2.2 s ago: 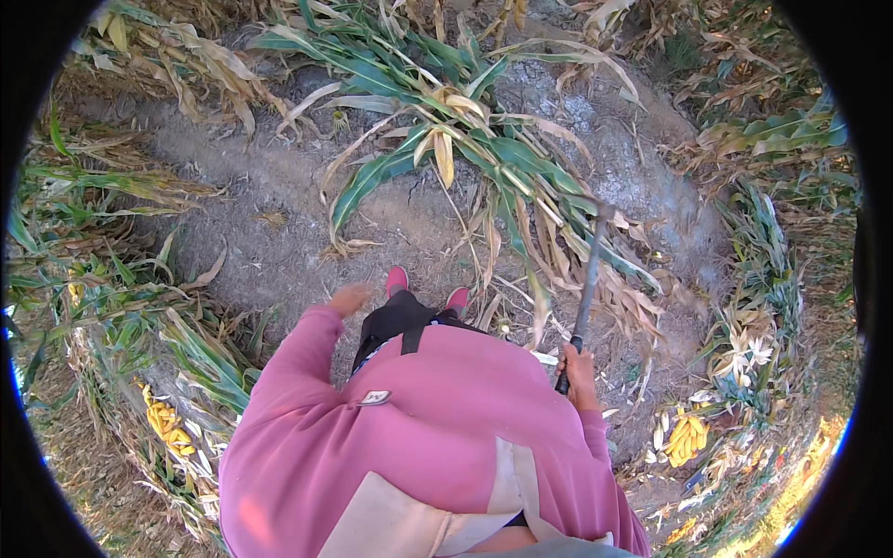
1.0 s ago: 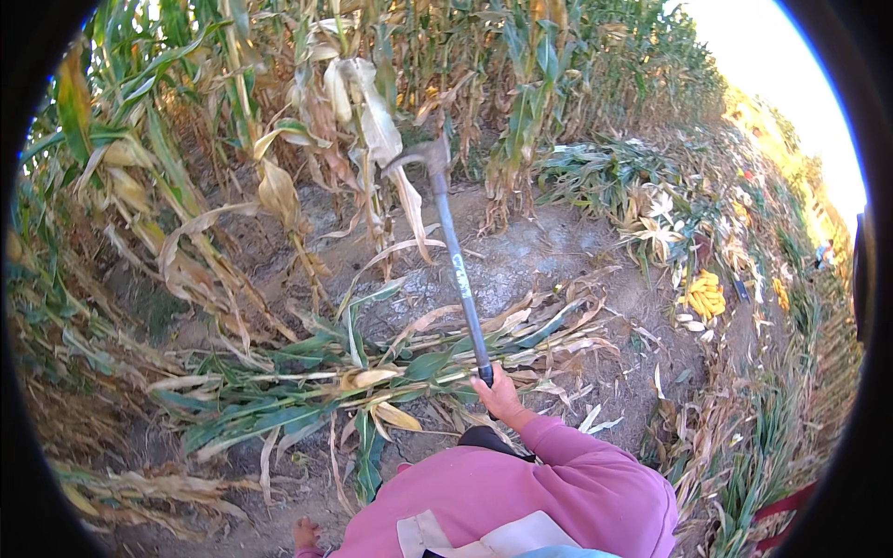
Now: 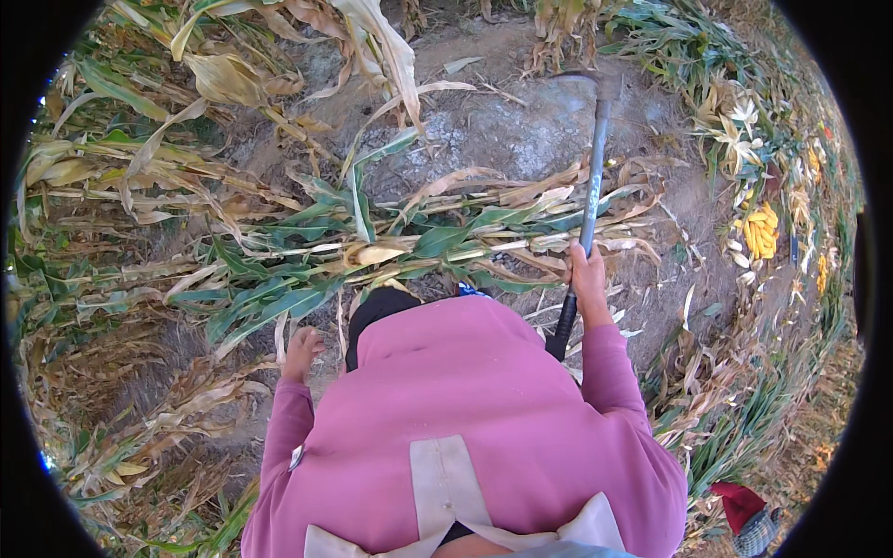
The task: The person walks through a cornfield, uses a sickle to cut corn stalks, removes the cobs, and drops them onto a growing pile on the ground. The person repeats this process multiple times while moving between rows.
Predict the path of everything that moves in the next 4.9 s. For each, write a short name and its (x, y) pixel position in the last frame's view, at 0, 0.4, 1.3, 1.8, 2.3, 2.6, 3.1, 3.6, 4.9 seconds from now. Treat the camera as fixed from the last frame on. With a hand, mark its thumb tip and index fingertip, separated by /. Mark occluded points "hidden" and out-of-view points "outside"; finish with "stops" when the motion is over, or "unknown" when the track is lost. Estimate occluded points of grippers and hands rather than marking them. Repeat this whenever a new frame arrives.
long-handled sickle: (594, 188) (570, 140) outside outside (432, 94) (497, 224) (542, 300) (541, 253) (347, 27)
pale white corn cob: outside outside outside outside (278, 67) (349, 155) (732, 210) (750, 271) hidden
corn cob in yellowish husk: (227, 78) (227, 78) (227, 78) (227, 78) (227, 78) (227, 78) (227, 78) (227, 78) (252, 58)
left hand: (313, 332)/(316, 331) (323, 221)/(324, 216) outside outside (284, 76)/(290, 75) (347, 154)/(351, 159) (721, 172)/(713, 126) (378, 156)/(379, 154) (250, 73)/(261, 71)
right hand: (573, 243)/(573, 252) (565, 214)/(564, 226) (428, 34)/(439, 30) outside (458, 148)/(462, 170) (491, 269)/(488, 291) (499, 335)/(483, 344) (520, 307)/(511, 323) (411, 114)/(418, 134)

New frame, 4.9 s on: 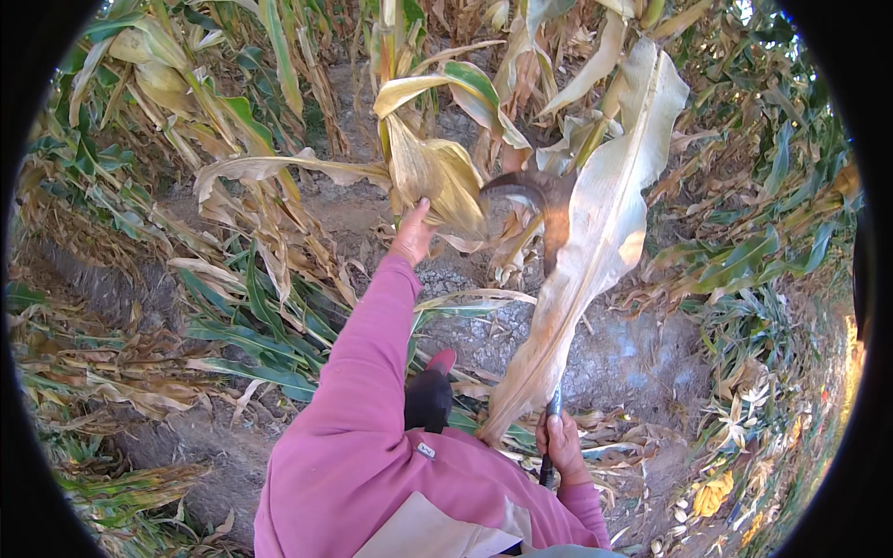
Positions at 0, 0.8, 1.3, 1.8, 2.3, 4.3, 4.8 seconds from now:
long-handled sickle: (555, 258) (456, 287) (560, 494) (512, 540) (532, 508) (425, 325) (522, 357)
corn cob in yellowish husk: (440, 184) (331, 245) (394, 378) outside hidden hidden hidden
corn stalks with dry leaves: (593, 139) (593, 139) (593, 139) (593, 139) (593, 139) (459, 238) (499, 181)
left hand: (426, 199)/(431, 193) (334, 284)/(329, 262) (421, 356)/(423, 359) (696, 533)/(715, 502) (447, 386)/(441, 372) (327, 201)/(329, 210) (474, 153)/(474, 146)
right hand: (554, 416)/(543, 426) (497, 351)/(497, 342) (537, 509)/(521, 513) (473, 548)/(458, 547) (497, 529)/(488, 537) (416, 338)/(412, 348) (501, 373)/(493, 380)

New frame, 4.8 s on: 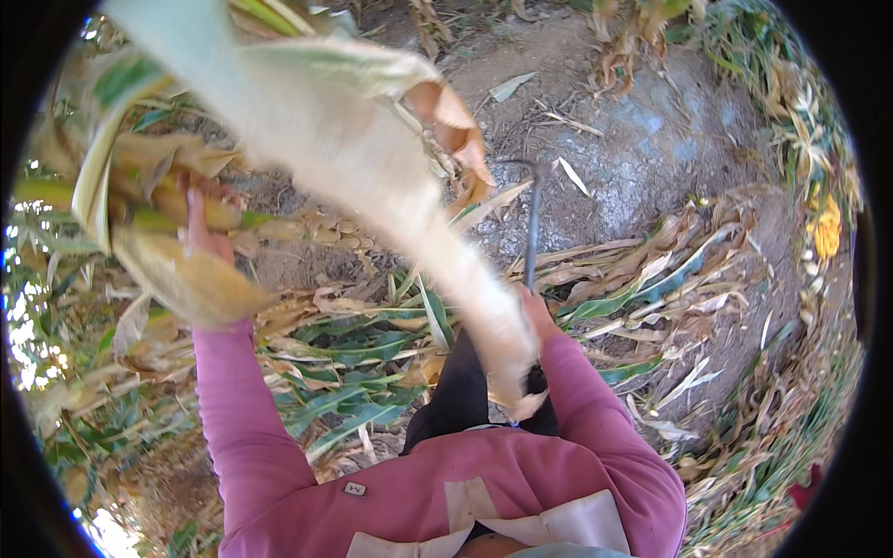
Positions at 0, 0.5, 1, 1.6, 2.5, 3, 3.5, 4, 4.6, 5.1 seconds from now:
long-handled sickle: (532, 248) (474, 222) (509, 305) (732, 353) (686, 438) (684, 440) (725, 415) (824, 287) hidden hidden
corn stalks with dry leaves: (195, 209) (334, 58) (302, 323) (404, 389) (632, 225) (632, 225) (632, 225) (632, 225) hidden hidden
left hand: (186, 189)/(192, 171) (330, 16)/(330, 9) (222, 356)/(220, 321) (299, 416)/(316, 374) (508, 351)/(500, 342) (563, 381)/(556, 363) (648, 385)/(648, 360) (583, 134)/(579, 125) unknown
right hand: (520, 286)/(517, 300) (469, 247)/(468, 263) (506, 349)/(508, 362) (703, 386)/(694, 395) (650, 460)/(643, 469) (638, 480)/(636, 483) (666, 463)/(662, 466) (756, 348)/(753, 355) (832, 133)/(834, 145) unknown

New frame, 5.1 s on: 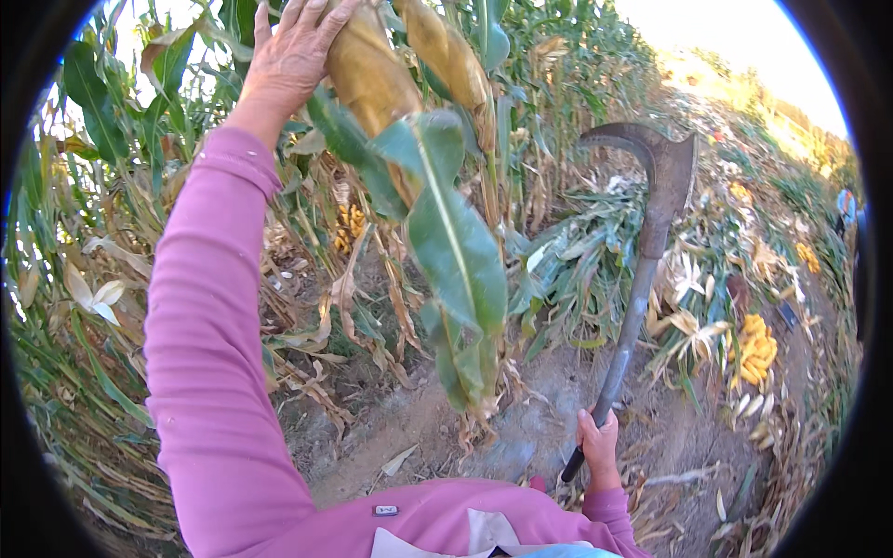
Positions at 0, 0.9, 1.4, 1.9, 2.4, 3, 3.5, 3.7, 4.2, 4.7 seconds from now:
long-handled sickle: (638, 296) (596, 244) (615, 319) (647, 356) (656, 313) (625, 394) (646, 444) (653, 424) (635, 379) (610, 358)
corn cob in tan husk: (370, 73) (389, 247) (403, 278) (423, 270) (454, 257) (537, 387) (777, 324) (780, 332) hidden hidden
left hand: (313, 40)/outside (403, 281)/(394, 263) (362, 269)/(373, 268) (342, 291)/(336, 279) (362, 310)/(353, 279) (515, 395)/(515, 403) (740, 352)/(745, 334) (684, 363)/(680, 359) (611, 221)/(597, 195) (415, 36)/outside
right hand: (581, 413)/(589, 420) (578, 345)/(585, 348) (592, 383)/(597, 392) (621, 403)/(624, 411) (640, 367)/(645, 373) (630, 433)/(635, 444) (636, 477)/(636, 491) (646, 457)/(646, 469) (644, 414)/(650, 416) (628, 398)/(633, 403)

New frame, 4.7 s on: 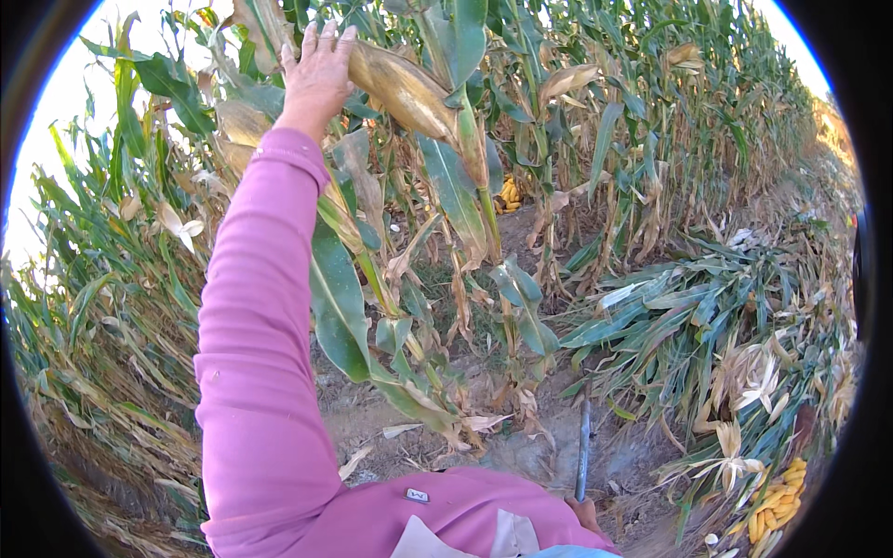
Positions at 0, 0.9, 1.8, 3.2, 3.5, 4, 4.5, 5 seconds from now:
long-handled sickle: (583, 449) (599, 463) (591, 505) outside outside (582, 542) (575, 498) (549, 439)
long pale corn cob: (398, 86) (424, 141) (463, 235) (693, 538) hidden hidden hidden hidden
left hand: (341, 74)/(346, 25) (396, 161)/(347, 106) (449, 263)/(479, 261) (668, 550)/(703, 519) (584, 528)/(604, 516) (431, 438)/(428, 434) (438, 448)/(440, 442) (507, 324)/(482, 303)
right hand: (568, 499)/(572, 507) (576, 508)/(575, 518) (567, 549)/outside outside outside outside (562, 532)/(559, 538) (542, 457)/(537, 468)

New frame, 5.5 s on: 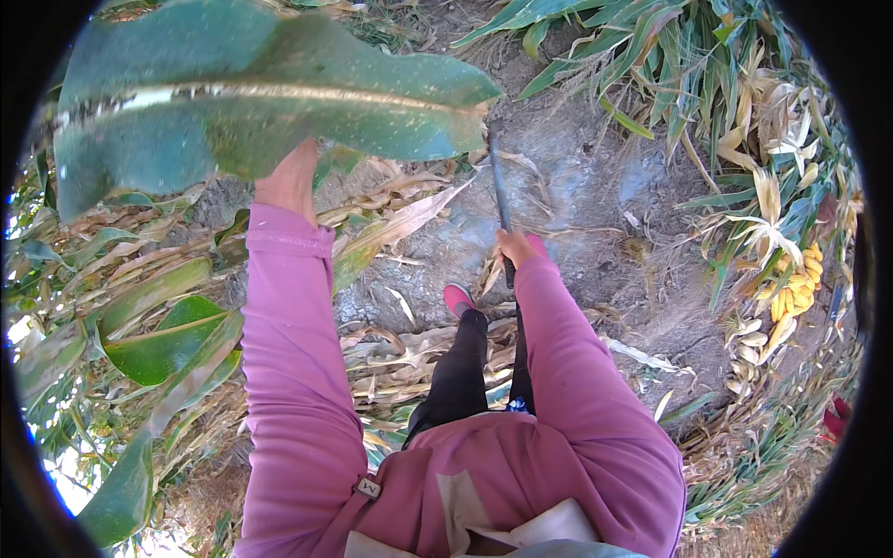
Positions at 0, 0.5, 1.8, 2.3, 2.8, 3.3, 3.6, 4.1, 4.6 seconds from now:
long-handled sickle: (501, 195) (553, 272) (429, 246) (454, 204) (305, 291) (358, 288) (342, 288) (243, 344) (443, 313)
corn stalks with green leaves: (300, 146) (219, 391) (165, 358) (219, 496) (303, 515) (316, 433) (321, 417) (371, 403) (371, 403)
left hand: (300, 87)/(286, 63) (190, 370)/(199, 347) (185, 343)/(192, 324) (233, 483)/(237, 471) (300, 507)/(303, 495) (321, 423)/(335, 410) (321, 406)/(333, 396) (333, 415)/(338, 411) (293, 354)/(294, 345)
right hand: (497, 226)/(499, 243) (539, 324)/(540, 338) (445, 283)/(451, 302) (513, 267)/(530, 278) (376, 316)/(391, 312) (431, 323)/(445, 323) (412, 331)/(426, 336) (316, 416)/(340, 411) (458, 375)/(467, 387)

